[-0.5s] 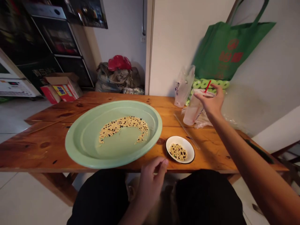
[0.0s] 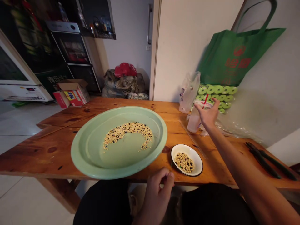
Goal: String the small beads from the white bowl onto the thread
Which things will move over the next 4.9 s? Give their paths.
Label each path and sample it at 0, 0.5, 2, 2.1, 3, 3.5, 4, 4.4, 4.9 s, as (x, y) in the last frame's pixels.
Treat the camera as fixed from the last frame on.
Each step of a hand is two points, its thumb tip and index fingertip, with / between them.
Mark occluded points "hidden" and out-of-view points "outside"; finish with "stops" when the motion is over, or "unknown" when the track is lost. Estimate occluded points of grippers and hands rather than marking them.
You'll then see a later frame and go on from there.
thin dark threading strand: hidden hidden hidden hidden hidden (193, 182) (189, 189) stops
small cream bead: hidden hidden hidden hidden hidden (184, 178) (178, 185) stops
left hand: (173, 172)/(172, 188) (173, 178)/(171, 196) (171, 196)/(167, 219) (157, 166)/(154, 188) (150, 136)/(147, 136) (189, 185)/(186, 182) (184, 191)/(179, 185) (183, 191)/(180, 186) (181, 191)/(180, 185)
right hand: (197, 104)/(212, 98) (201, 116)/(204, 110) (187, 181)/(187, 193) (189, 178)/(188, 187) (184, 176)/(182, 184) (205, 183)/(208, 193) (197, 189)/(203, 199) (193, 190)/(200, 197) (191, 190)/(198, 197)

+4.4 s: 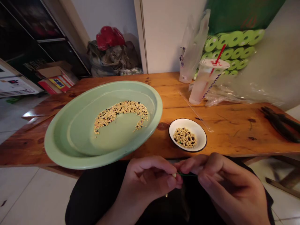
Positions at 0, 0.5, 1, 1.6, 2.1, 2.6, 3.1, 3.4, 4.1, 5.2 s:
thin dark threading strand: (187, 175) (187, 175) (182, 168) (191, 145) hidden hidden hidden hidden (204, 188) (186, 178)
small cream bead: (174, 175) (174, 175) (176, 166) hidden hidden hidden hidden hidden hidden hidden
small cream bead: hidden hidden hidden hidden hidden hidden hidden hidden (192, 186) (174, 176)
left hand: (181, 180)/(176, 175) (178, 179)/(176, 174) (175, 165)/(176, 173) (184, 143)/(184, 148) (163, 153)/(169, 150) unknown
right hand: (195, 174)/(205, 186) (193, 175)/(202, 185) (188, 161)/(186, 166) (200, 147)/(196, 147) (199, 151)/(199, 156) (197, 151)/(195, 155) (196, 151)/(195, 156) (195, 150)/(193, 155) (218, 184)/(225, 197) (198, 175)/(205, 191)

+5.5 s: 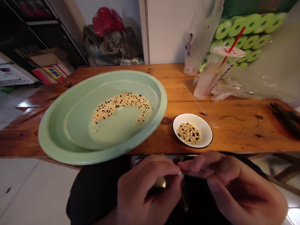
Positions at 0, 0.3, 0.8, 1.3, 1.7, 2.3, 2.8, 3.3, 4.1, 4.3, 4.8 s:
thin dark threading strand: (193, 176) (192, 175) (188, 173) (199, 145) (204, 131) hidden hidden hidden hidden hidden hidden
small cream bead: (180, 173) (179, 171) (185, 175) (195, 153) hidden hidden hidden hidden hidden hidden hidden
left hand: (175, 173)/(184, 177) (174, 174)/(183, 178) (182, 178)/(185, 183) (201, 158)/(195, 155) (190, 132)/(192, 135) (187, 135)/(190, 139) (189, 136)/(191, 136) (197, 138)/(197, 137) (191, 131)/(193, 132) (188, 133)/(192, 138) (198, 137)/(203, 140)
right hand: (209, 174)/(217, 192) (204, 176)/(213, 193) (188, 170)/(189, 176) (203, 147)/(193, 147) (230, 132)/(217, 131) (201, 139)/(195, 137) (198, 137)/(188, 137) (198, 135)/(193, 139) (204, 130)/(202, 132) (212, 130)/(208, 128) (203, 137)/(199, 139)

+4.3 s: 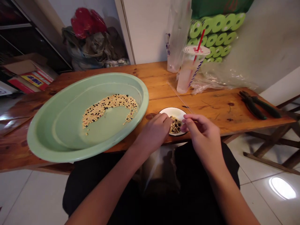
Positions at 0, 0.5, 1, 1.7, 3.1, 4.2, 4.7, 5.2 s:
thin dark threading strand: hidden hidden (184, 132) (183, 134) (172, 132) (176, 127) stops
left hand: (169, 124)/(173, 128) (175, 126)/(179, 128) (177, 134)/(179, 129) (171, 137)/(179, 130) (166, 132)/(171, 134) (167, 128)/(171, 127) (166, 129)/(170, 121) (169, 131)/(173, 123)
right hand: (185, 119)/(183, 118) (178, 125)/(176, 128) (194, 127)/(194, 133) (195, 133)/(197, 139) (180, 126)/(178, 134) (181, 127)/(181, 133) (184, 128)/(183, 135) (181, 128)/(180, 135)

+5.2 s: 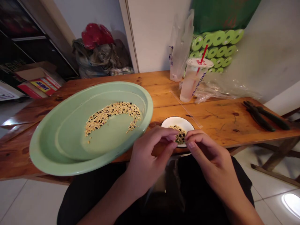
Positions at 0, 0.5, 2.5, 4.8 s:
left hand: (175, 144)/(179, 135) (173, 138)/(177, 140) (119, 110)/(119, 107) (119, 106)/(115, 107)
right hand: (188, 141)/(187, 148) (186, 139)/(186, 146) (182, 146)/(183, 153) (182, 146)/(182, 152)

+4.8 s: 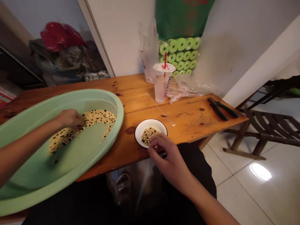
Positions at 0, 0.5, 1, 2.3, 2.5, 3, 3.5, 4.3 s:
thin dark threading strand: hidden hidden hidden (147, 174) (148, 177) (150, 181) hidden hidden
pinch of cream beads: hidden hidden hidden (137, 180) (137, 185) (138, 191) (140, 206) (133, 181)
right hand: (151, 148)/(151, 154) (151, 147)/(151, 151) (151, 148)/(152, 154) (152, 167)/(162, 181) (155, 169)/(162, 184) (158, 181)/(159, 186) (154, 183)/(154, 193) (140, 170)/(146, 181)

